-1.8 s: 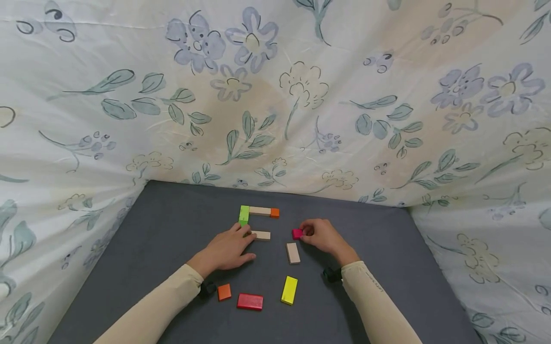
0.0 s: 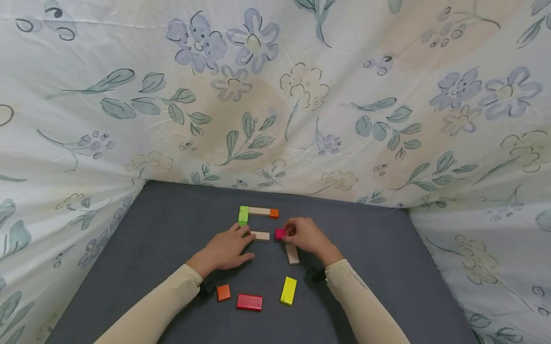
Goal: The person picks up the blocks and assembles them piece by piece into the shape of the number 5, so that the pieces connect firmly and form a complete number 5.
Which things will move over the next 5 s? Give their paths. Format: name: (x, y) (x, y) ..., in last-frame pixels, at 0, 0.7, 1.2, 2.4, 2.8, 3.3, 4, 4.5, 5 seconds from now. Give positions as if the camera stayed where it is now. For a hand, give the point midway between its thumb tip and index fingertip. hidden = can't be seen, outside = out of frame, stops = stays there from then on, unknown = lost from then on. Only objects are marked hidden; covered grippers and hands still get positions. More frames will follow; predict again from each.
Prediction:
right hand: (284, 236) (280, 238) (278, 240) (278, 236) (286, 236) (299, 239) (301, 250) (297, 253) (297, 254)

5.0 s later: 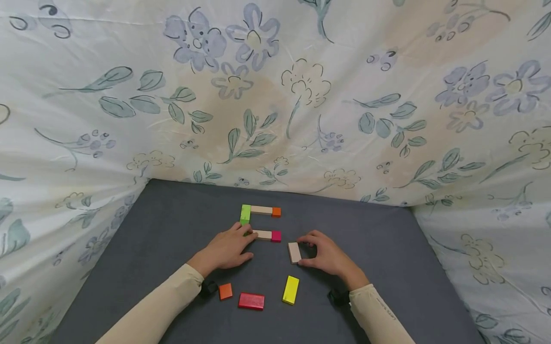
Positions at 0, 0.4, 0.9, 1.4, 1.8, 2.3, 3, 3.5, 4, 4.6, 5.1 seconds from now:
plain wooden rectangular block: (294, 252) (293, 256) (294, 254) (294, 254) (293, 254) (293, 253) (291, 250) (287, 251) (284, 250) (279, 251) (276, 252)
right hand: (299, 254) (297, 257) (298, 255) (296, 255) (296, 255) (295, 256) (293, 253) (290, 253) (287, 252) (281, 253) (279, 254)

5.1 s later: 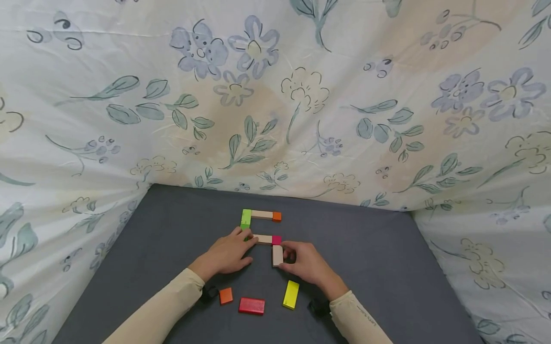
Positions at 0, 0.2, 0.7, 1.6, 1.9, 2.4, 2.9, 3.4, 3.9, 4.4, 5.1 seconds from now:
left hand: (257, 251) (257, 251) (257, 251) (256, 252) (256, 252) (256, 252) (256, 252) (258, 252) (272, 253) stops
right hand: (280, 259) (279, 259) (279, 259) (277, 261) (277, 259) (277, 250) (276, 255) (276, 257) (277, 259) (277, 260) (274, 271)

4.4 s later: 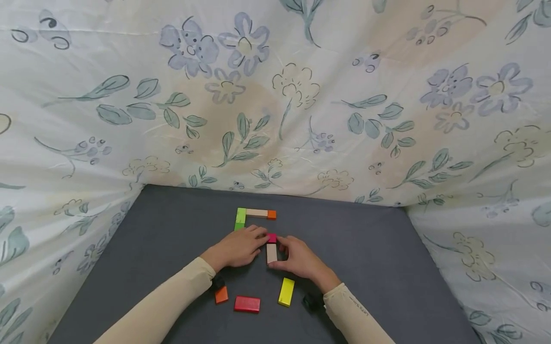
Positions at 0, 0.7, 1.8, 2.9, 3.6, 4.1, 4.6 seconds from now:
left hand: (267, 246) (267, 244) (267, 244) (271, 244) (276, 287) (292, 313) (290, 316)

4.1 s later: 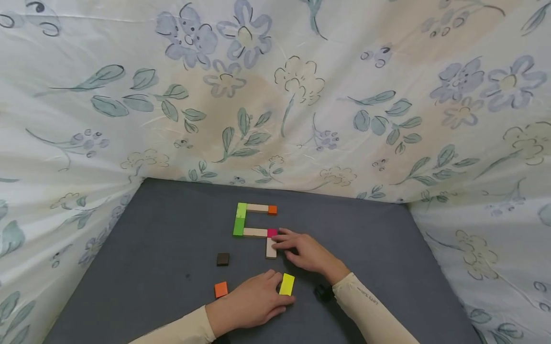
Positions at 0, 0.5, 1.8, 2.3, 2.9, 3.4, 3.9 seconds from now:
yellow rectangular block: (287, 286) (285, 288) (270, 274) (268, 272) stops
left hand: (292, 310) (290, 313) (274, 294) (271, 292) (272, 289) (269, 282) (270, 279)

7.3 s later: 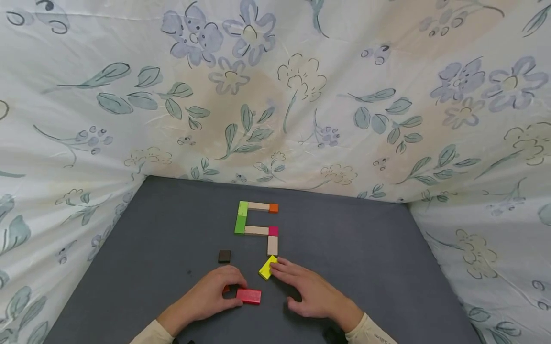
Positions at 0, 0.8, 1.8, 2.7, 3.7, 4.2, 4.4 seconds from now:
red rectangular block: (249, 296) (248, 294) (248, 282) stops
left hand: (248, 299) (249, 297) (246, 286) stops

